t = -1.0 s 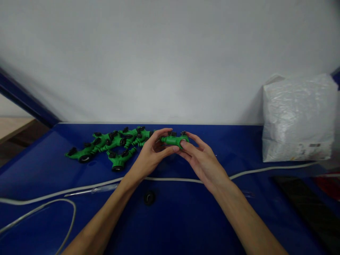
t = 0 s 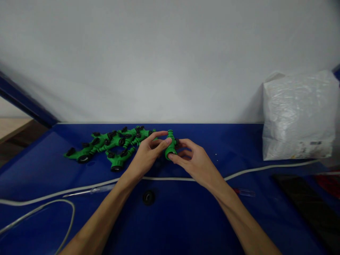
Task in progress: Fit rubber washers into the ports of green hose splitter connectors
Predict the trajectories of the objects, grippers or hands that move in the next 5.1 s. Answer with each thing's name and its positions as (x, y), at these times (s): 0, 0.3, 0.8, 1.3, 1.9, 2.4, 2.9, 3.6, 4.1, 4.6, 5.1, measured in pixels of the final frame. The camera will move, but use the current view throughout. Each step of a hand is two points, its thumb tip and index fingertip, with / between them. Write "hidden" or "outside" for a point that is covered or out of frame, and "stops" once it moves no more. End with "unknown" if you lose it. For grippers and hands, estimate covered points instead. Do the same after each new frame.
green hose splitter connector: (171, 145) (173, 144) (174, 141) (156, 137) (158, 139) (165, 140) (168, 141) (170, 139) (168, 141) (165, 151) (162, 153)
black threaded adapter ring: (148, 197) (148, 197) (148, 197) (148, 197) (156, 193) (177, 143) (179, 141) (176, 140) (174, 144) (171, 152) (165, 152)
left hand: (172, 140)/(169, 135) (174, 140)/(173, 135) (176, 150)/(175, 132) (151, 133)/(159, 123) (152, 132)/(163, 125) (160, 134)/(168, 126) (165, 135)/(172, 128) (168, 139)/(173, 128) (167, 138)/(172, 133) (169, 141)/(174, 154) (167, 140)/(171, 152)
right hand: (168, 155)/(172, 147) (171, 150)/(174, 133) (174, 148)/(175, 133) (169, 151)/(168, 145) (155, 205)/(150, 194) (174, 149)/(174, 138) (177, 145)/(177, 136) (178, 147)/(174, 136) (175, 149)/(171, 138) (164, 159)/(170, 150) (165, 163)/(160, 144)

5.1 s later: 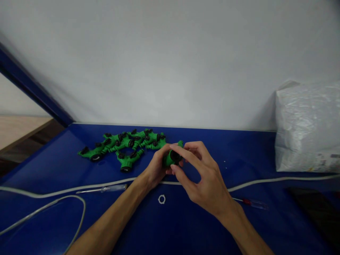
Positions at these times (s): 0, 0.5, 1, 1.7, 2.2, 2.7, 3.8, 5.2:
left hand: (177, 144)/(180, 157) (176, 145)/(180, 159) (175, 144)/(179, 159) (176, 143)/(177, 158) (176, 144)/(181, 156) (176, 144)/(179, 158) (176, 143)/(180, 157) (178, 144)/(189, 155)

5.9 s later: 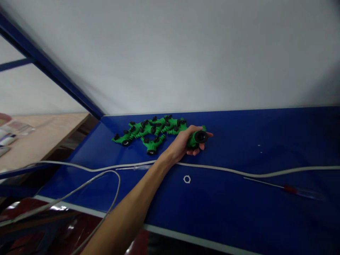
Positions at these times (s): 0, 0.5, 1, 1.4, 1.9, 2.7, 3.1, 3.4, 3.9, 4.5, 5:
left hand: (200, 127)/(213, 137) (199, 127)/(203, 143) (202, 129)/(201, 145) (204, 128)/(201, 144) (204, 128)/(204, 142) (204, 129)/(202, 139) (204, 129)/(203, 139) (206, 132)/(200, 141) (203, 128)/(203, 137) (205, 127)/(204, 138) (205, 125)/(211, 129)

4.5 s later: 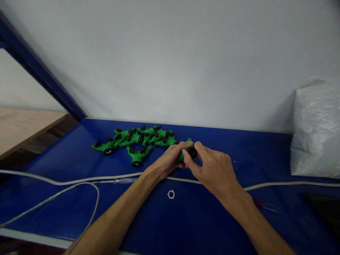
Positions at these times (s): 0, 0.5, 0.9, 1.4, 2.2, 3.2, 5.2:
green hose splitter connector: (185, 152) (186, 149) (184, 147) (180, 148) (184, 150) (185, 143) (188, 138)
black threaded adapter ring: (191, 152) (194, 151) (190, 148) (184, 142) (189, 150) (186, 151) (193, 144)
white rubber washer: (171, 194) (171, 194) (171, 194) (170, 194) hidden hidden (195, 143)
left hand: (193, 142)/(191, 153) (192, 140)/(197, 144) (189, 137)/(195, 139) (182, 134)/(194, 142) (189, 136)/(193, 148) (184, 135)/(184, 152) unknown
right hand: (185, 152)/(191, 152) (188, 149)/(194, 159) (199, 140)/(204, 166) (175, 198)/(167, 198) (189, 146)/(196, 148) (188, 147)/(187, 145) (196, 143)/(193, 146)

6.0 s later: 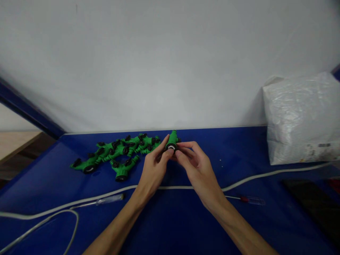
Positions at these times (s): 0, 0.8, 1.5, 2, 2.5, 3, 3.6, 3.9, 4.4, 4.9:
green hose splitter connector: (173, 142) (174, 141) (173, 142) (173, 141) (172, 142) (171, 145) (171, 146) (172, 145) (172, 151) (170, 147)
black threaded adapter ring: (171, 148) (170, 148) (170, 148) (171, 148) (176, 148) (176, 153) (176, 154) (176, 154) (176, 151) (179, 149)
white rubber washer: (171, 147) (171, 147) (170, 147) (171, 148) (176, 148) hidden hidden hidden (176, 151) (179, 149)
left hand: (172, 148)/(169, 135) (171, 146)/(169, 136) (173, 146)/(170, 137) (169, 145)/(170, 136) (172, 146)/(176, 136) (171, 145)/(176, 138) (171, 147)/(175, 137) (171, 147)/(176, 138) (170, 142)/(174, 142) (173, 149)/(167, 134)

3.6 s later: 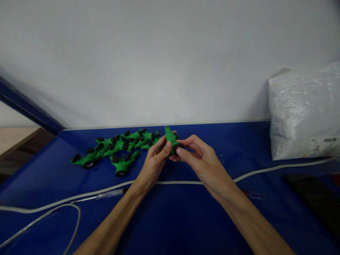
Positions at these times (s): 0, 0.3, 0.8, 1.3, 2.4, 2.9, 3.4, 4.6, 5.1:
green hose splitter connector: (172, 140) (172, 140) (172, 146) (170, 142) (171, 149) (174, 147) (175, 148) (168, 149) (172, 146)
black threaded adapter ring: (176, 149) (176, 148) (177, 146) (179, 144) (176, 153) (178, 150) (177, 153) (171, 148) (175, 142)
left hand: (171, 142)/(175, 131) (171, 142)/(176, 133) (170, 137)/(174, 137) (173, 143)/(167, 128) (169, 137)/(169, 129) (172, 139)/(175, 133) (173, 142)/(176, 134) (164, 136)/(170, 148) (172, 140)/(177, 151)
right hand: (176, 148)/(180, 148) (175, 148)/(179, 148) (179, 145)/(178, 143) (182, 142)/(183, 146) (174, 151)/(177, 150) (175, 148)/(182, 148) (174, 151)/(183, 150) (171, 156)/(172, 145) (175, 150)/(178, 141)

